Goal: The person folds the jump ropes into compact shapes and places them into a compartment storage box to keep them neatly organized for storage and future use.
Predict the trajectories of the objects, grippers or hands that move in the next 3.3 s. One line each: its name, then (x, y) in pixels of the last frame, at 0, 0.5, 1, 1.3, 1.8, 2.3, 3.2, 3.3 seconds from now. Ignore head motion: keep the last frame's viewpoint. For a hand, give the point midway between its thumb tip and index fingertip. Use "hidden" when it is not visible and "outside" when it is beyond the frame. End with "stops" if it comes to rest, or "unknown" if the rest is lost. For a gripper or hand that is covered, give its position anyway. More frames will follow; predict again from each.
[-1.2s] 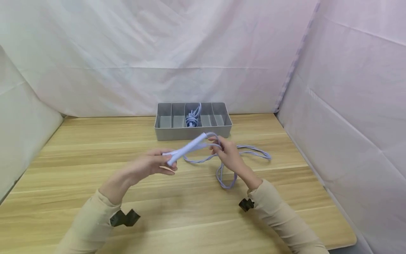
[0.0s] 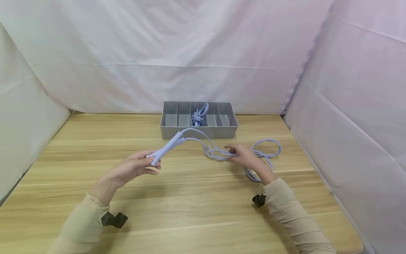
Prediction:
light blue jump rope: (173, 143) (184, 153) (185, 160) (186, 164) (188, 165) (190, 167) (157, 127) (153, 126)
left hand: (157, 158) (170, 168) (171, 172) (173, 179) (180, 182) (181, 186) (158, 153) (155, 152)
right hand: (226, 153) (202, 146) (198, 157) (197, 159) (197, 159) (199, 156) (202, 145) (203, 142)

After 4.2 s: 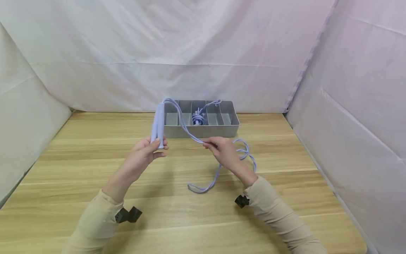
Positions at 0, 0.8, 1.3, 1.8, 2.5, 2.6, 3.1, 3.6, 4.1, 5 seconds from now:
light blue jump rope: (159, 121) (190, 136) (200, 158) (204, 161) (203, 153) (203, 153) (203, 153) (187, 130) (159, 115) (147, 115)
left hand: (163, 140) (180, 150) (184, 159) (189, 163) (187, 151) (188, 151) (188, 153) (173, 137) (147, 124) (134, 128)
right hand: (204, 144) (198, 159) (197, 152) (195, 151) (192, 148) (191, 148) (194, 149) (195, 150) (205, 151) (217, 144)

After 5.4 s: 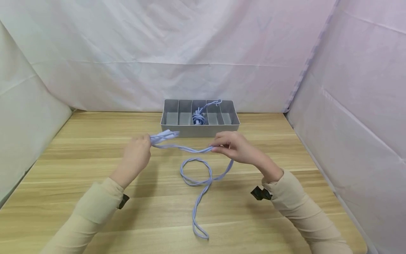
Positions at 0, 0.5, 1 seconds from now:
light blue jump rope: (164, 137) (189, 161) (191, 161)
left hand: (146, 145) (170, 157) (174, 158)
right hand: (211, 150) (207, 131) (205, 122)

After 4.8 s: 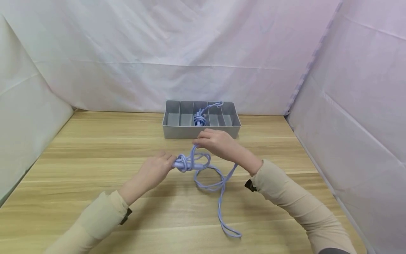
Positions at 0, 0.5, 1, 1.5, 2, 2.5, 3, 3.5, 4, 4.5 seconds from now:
light blue jump rope: (188, 164) (191, 167) (192, 151) (184, 143) (171, 133) (161, 130) (162, 135) (169, 142) (186, 165) (189, 179)
left hand: (175, 165) (180, 169) (184, 156) (179, 148) (168, 142) (157, 140) (156, 146) (162, 156) (173, 173) (179, 184)
right hand: (195, 146) (192, 143) (189, 139) (189, 145) (185, 149) (187, 165) (195, 167) (192, 176) (195, 153) (196, 149)

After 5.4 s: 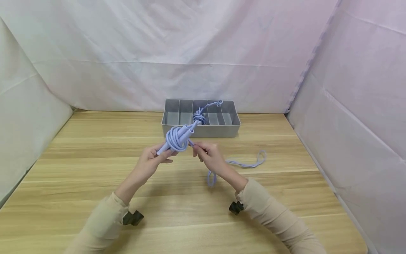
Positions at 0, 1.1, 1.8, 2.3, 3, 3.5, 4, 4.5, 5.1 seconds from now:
light blue jump rope: (178, 138) (169, 132) (159, 130) (160, 135) (188, 173) (198, 182) (191, 153) (179, 141) (164, 132)
left hand: (173, 148) (167, 143) (156, 139) (156, 145) (176, 178) (187, 183) (183, 160) (174, 150) (158, 143)
right hand: (192, 149) (191, 152) (187, 164) (190, 169) (193, 157) (192, 156) (194, 154) (185, 159) (195, 162)

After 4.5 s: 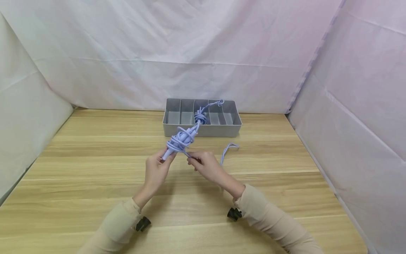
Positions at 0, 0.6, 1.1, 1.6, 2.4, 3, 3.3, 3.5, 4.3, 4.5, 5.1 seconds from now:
light blue jump rope: (181, 141) (165, 132) (165, 134) (185, 157) (202, 185) (201, 177) (194, 158) (190, 152) (183, 144) (181, 143) (167, 135)
left hand: (176, 150) (159, 142) (157, 145) (173, 165) (191, 184) (191, 178) (184, 163) (181, 159) (174, 152) (171, 150) (158, 143)
right hand: (186, 159) (196, 161) (200, 164) (200, 155) (197, 150) (197, 152) unknown

